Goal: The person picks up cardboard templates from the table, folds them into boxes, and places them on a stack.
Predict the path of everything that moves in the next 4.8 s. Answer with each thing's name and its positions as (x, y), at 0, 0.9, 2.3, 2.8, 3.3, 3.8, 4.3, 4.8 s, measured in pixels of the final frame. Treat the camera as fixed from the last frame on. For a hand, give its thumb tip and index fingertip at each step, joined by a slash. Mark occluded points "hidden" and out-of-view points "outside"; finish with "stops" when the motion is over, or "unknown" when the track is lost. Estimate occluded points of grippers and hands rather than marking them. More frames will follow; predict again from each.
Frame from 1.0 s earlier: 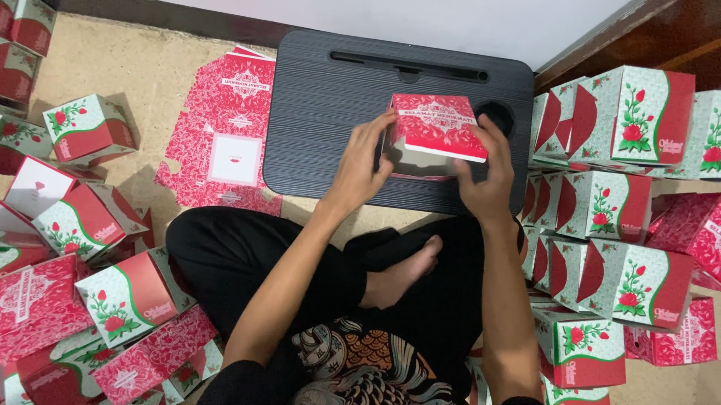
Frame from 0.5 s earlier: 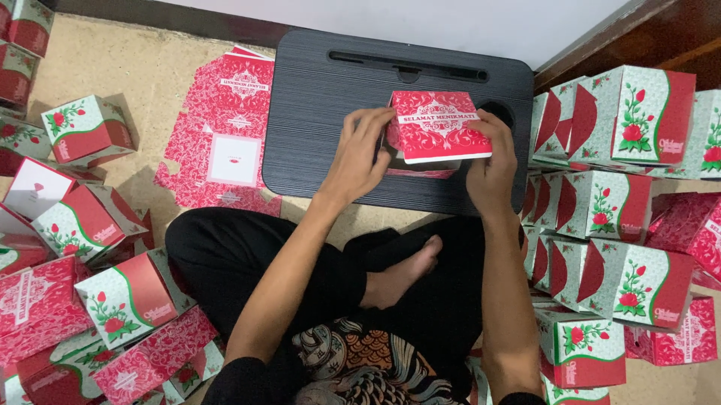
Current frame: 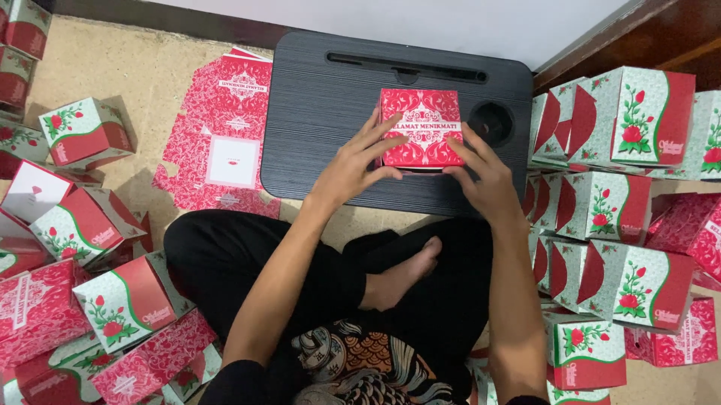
flat red patterned cardboard template: (220, 139) (220, 139) (220, 139) (223, 136) (225, 137) (222, 134) (228, 126) (195, 83)
left hand: (407, 179)/(412, 143) (389, 139)/(366, 100) (256, 161)/(225, 146) (278, 195)/(246, 166) (264, 192)/(244, 158) (266, 191)/(253, 159) (205, 158)/(197, 135) (133, 133)/(94, 114)
right hand: (445, 170)/(448, 140) (463, 150)/(479, 122) unknown

